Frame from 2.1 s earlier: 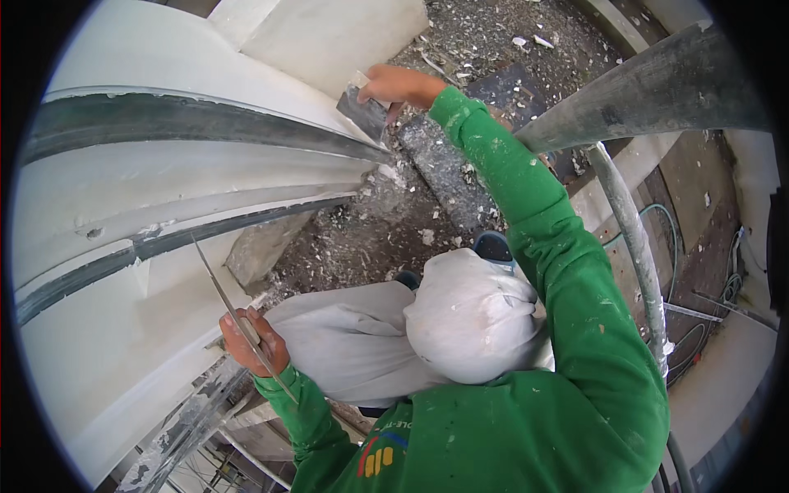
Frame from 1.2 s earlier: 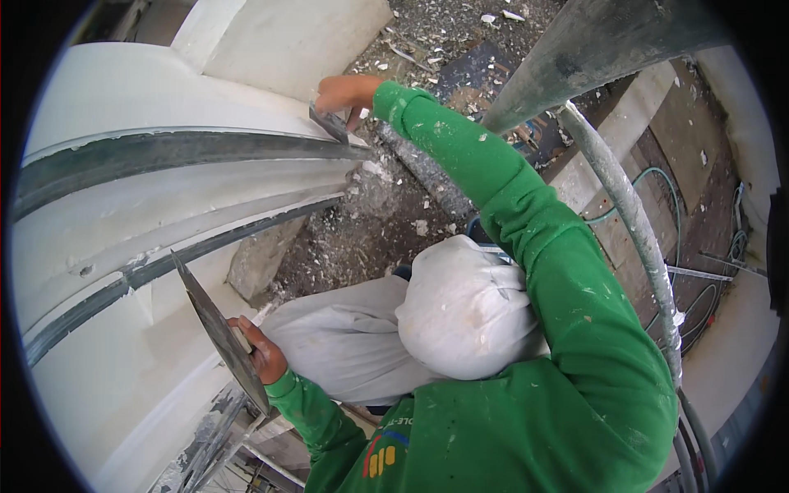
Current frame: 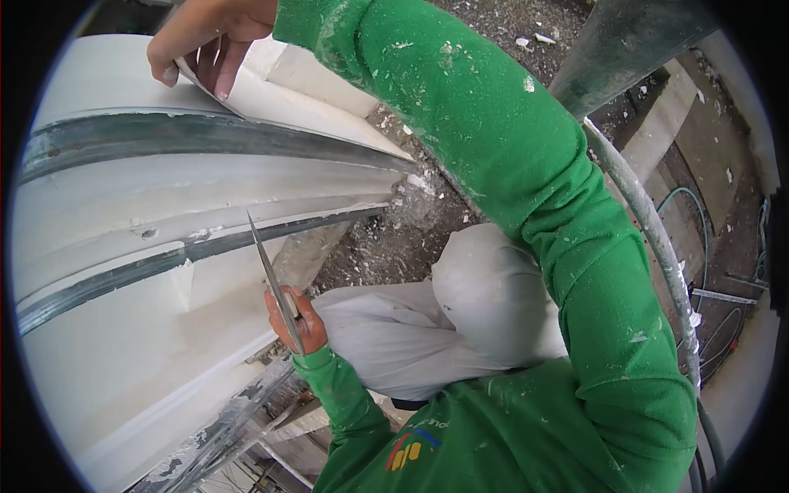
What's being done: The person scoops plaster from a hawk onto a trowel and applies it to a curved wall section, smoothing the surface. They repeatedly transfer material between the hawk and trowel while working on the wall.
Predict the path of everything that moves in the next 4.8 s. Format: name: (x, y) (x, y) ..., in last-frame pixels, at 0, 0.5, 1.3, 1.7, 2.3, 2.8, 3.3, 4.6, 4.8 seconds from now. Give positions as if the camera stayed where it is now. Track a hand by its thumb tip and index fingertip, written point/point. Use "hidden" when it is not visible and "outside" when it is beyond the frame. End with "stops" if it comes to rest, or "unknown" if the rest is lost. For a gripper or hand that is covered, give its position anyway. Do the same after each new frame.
wide putty knife with handle: (274, 281) (345, 263) (286, 301) (292, 296) (293, 285) (282, 298) (306, 268) (237, 312) (249, 306)
small rectangular metal scraper: (207, 86) (351, 219) (414, 103) (389, 131) (395, 120) (362, 124) (258, 85) (318, 16) outside
left hand: (294, 290)/(284, 287) (310, 302)/(343, 262) (303, 288)/(296, 290) (305, 294)/(302, 299) (307, 284)/(299, 283) (302, 293)/(296, 293) (314, 272)/(297, 256) (256, 366)/(268, 345) (263, 352)/(274, 336)
right hand: (178, 63)/(194, 57) (398, 212)/(324, 196) (426, 111)/(421, 105) (404, 144)/(389, 129) (397, 116)/(406, 116) (347, 106)/(356, 111) (225, 68)/(250, 71) (372, 38)/outside outside

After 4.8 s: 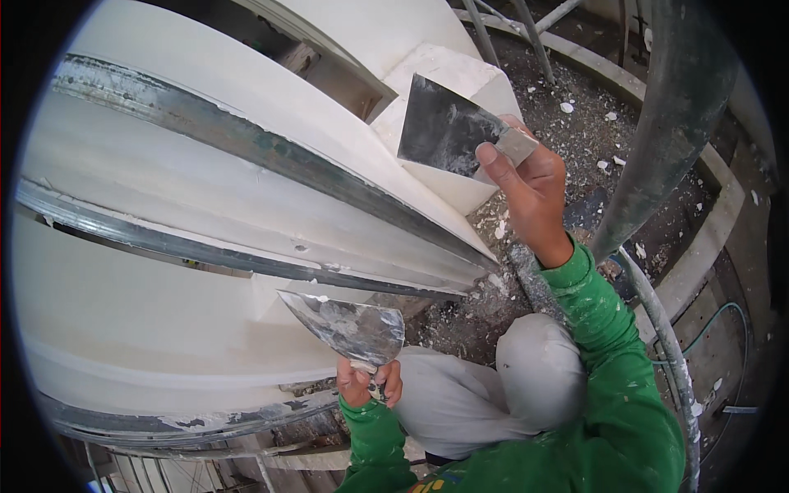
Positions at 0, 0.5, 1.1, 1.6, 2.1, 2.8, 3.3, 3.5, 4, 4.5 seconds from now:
wide putty knife with handle: (354, 333) (434, 334) (440, 325) (406, 377) (324, 369) (180, 426) outside outside hidden hidden
small rectangular metal scraper: (454, 129) (442, 322) (430, 275) hidden hidden (326, 398) (245, 470) (235, 460) (237, 449) (190, 455)
left hand: (352, 368)/(363, 360) (403, 367)/(432, 345) (441, 362)/(428, 357) (407, 420)/(420, 419) (344, 404)/(354, 418) (217, 474)/(233, 451) outside outside unknown
right hand: (482, 154)/(476, 136) (459, 327)/(426, 328) (450, 305)/(442, 307) (493, 286)/(489, 261) (386, 347)/(380, 329) (322, 410)/(328, 390) (223, 456)/(233, 448) (210, 442)/(224, 440) (215, 435)/(233, 438) (173, 440)/(187, 440)

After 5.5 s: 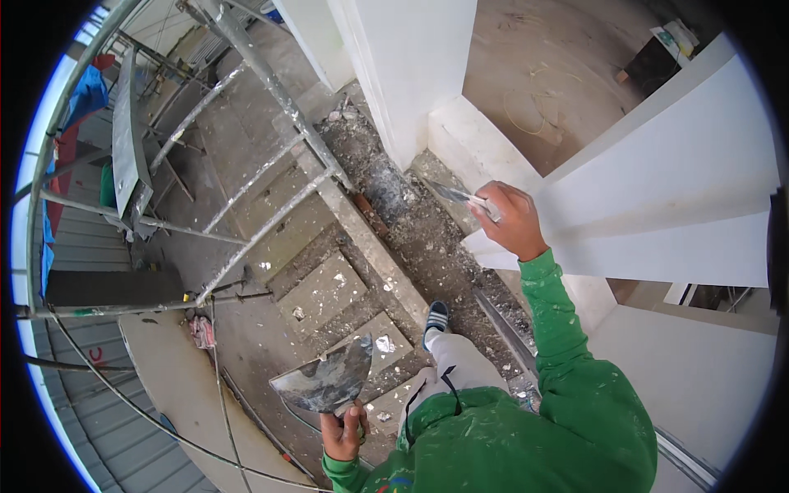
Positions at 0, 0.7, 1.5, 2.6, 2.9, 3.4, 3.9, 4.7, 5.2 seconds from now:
wide putty knife with handle: (328, 381) (302, 224) outside outside outside outside outside outside outside
small rectangular metal scraper: (459, 197) (474, 171) (587, 71) (594, 47) (574, 51) outside (538, 30) (641, 31) (677, 53)
left hand: (355, 408)/(345, 393) (303, 259)/(304, 246) (440, 14)/(439, 21) outside outside outside outside outside outside
right hand: (477, 203)/(486, 196) (482, 176)/(493, 175) (605, 80)/(604, 82) (600, 49)/(602, 52) (576, 52)/(580, 56) outside (543, 30)/(544, 35) (639, 28)/(640, 32) (674, 51)/(675, 53)

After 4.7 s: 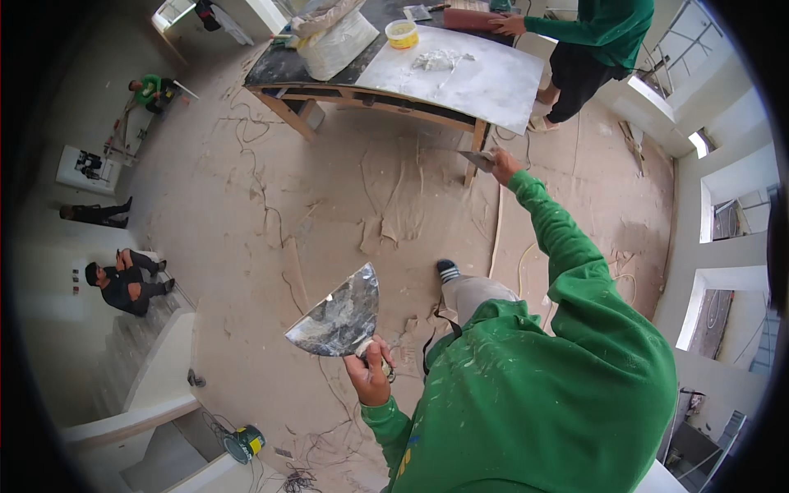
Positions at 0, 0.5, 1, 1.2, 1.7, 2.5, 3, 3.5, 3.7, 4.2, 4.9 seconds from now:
wide putty knife with handle: (341, 319) (291, 208) (259, 106) (266, 84) (286, 76) (366, 40) (330, 33) (326, 58) (327, 54) (314, 72) (328, 78)
small rectangular metal scraper: (477, 159) (438, 66) (449, 71) (451, 98) (458, 81) (399, 4) (485, 52) (443, 106) (450, 89) (429, 117) (431, 85)
lump of white plaster: hidden hidden hidden hidden hidden (393, 1) (334, 27) (320, 53) (321, 49) (313, 67) (331, 72)
left hand: (372, 347)/(366, 341) (309, 224)/(311, 227) (265, 121)/(266, 124) (271, 97)/(273, 101) (289, 89)/(291, 91) (343, 53)/(362, 53) (312, 46)/(329, 38) (315, 69)/(331, 61) (316, 66)/(332, 59) (299, 86)/(317, 80) (308, 92)/(329, 88)
right hand: (480, 164)/(481, 160) (451, 74)/(439, 71) (464, 77)/(453, 74) (467, 91)/(456, 93) (472, 87)/(461, 84) (398, 11)/(401, 4) (492, 60)/(482, 51) (457, 112)/(451, 107) (461, 97)/(454, 92) (445, 119)/(438, 113) (441, 97)/(432, 83)

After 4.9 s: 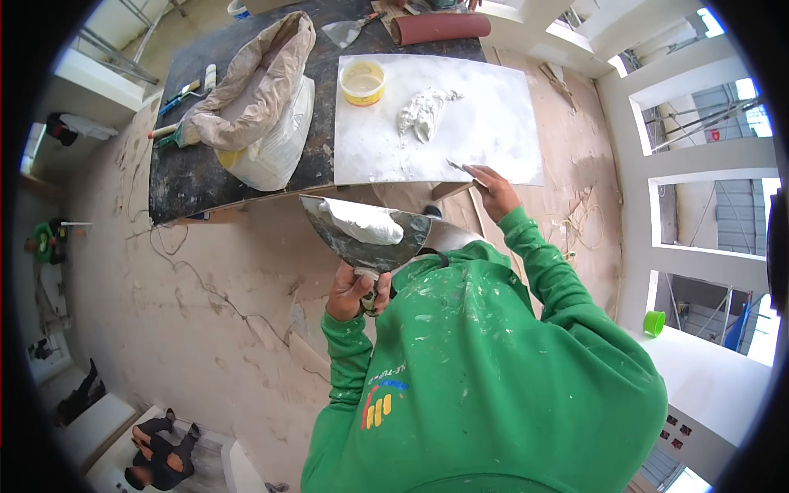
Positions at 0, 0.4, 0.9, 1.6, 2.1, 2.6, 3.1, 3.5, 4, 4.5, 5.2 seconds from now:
wide putty knife with handle: (367, 237) (455, 213) (544, 287) (632, 324) (667, 230) (643, 254) (692, 300) (700, 270) (694, 176) (690, 137) (698, 117)
small rectangular metal scraper: (461, 168) (504, 201) (600, 305) (650, 329) (669, 286) (684, 293) (700, 310) (708, 281) (707, 187) (715, 146) (713, 130)
lump of white plaster: (364, 223) (458, 194) (579, 290) (644, 310) (674, 231) (668, 278) (694, 296) (703, 267) (701, 183) (703, 141) (699, 117)
left hand: (363, 280)/(373, 249) (426, 258)/(447, 226) (520, 285)/(563, 274) (619, 330)/(617, 332) (655, 249)/(652, 247) (633, 243)/(651, 248) (694, 295)/(687, 301) (699, 263)/(696, 269) (685, 172)/(700, 170) (690, 133)/(689, 142) (697, 112)/(697, 117)
right hand: (482, 185)/(464, 167) (534, 213)/(512, 185) (615, 295)/(598, 282) (644, 336)/(658, 325) (669, 292)/(669, 284) (690, 300)/(687, 289) (693, 313)/(706, 304) (703, 280)/(712, 274) (710, 186)/(705, 180) (713, 149)/(717, 144) (707, 126)/(713, 123)

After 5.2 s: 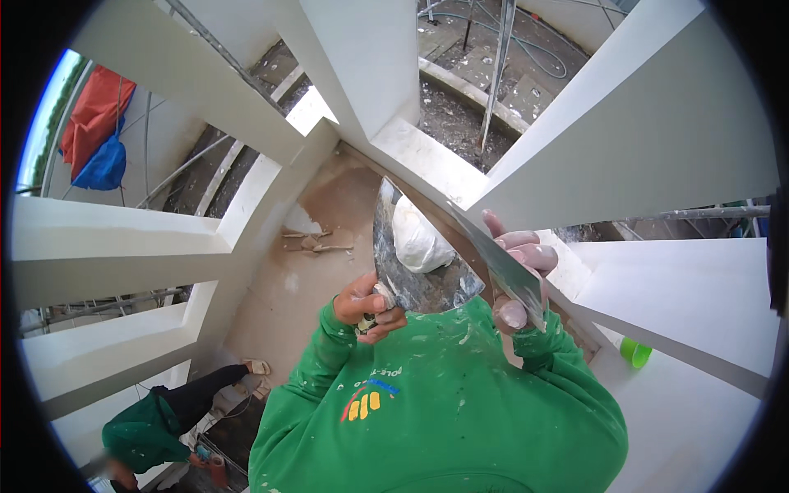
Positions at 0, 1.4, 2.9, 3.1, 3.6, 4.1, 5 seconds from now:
wide putty knife with handle: (417, 256) (414, 128) (653, 228) (657, 207) (679, 212) (692, 159) (665, 103)
small rectangular metal scraper: (503, 269) (442, 172) (694, 424) (712, 409) (701, 423) hidden hidden
lump of white plaster: (420, 237) (418, 125) (659, 220) (662, 198) (685, 203) (698, 153) (670, 101)
left hand: (377, 301)/(406, 281) (386, 134)/(410, 142) (642, 247)/(636, 248) (649, 231)/(642, 232) (673, 231)/(665, 232) (685, 171)/(681, 175) (665, 119)/(659, 122)
right hand: (460, 280)/(474, 256) (457, 162)/(452, 168) (697, 417)/(696, 426) (709, 404)/(708, 414) (707, 392)/(707, 399) (701, 363)/(701, 371) (604, 272)/(600, 278)

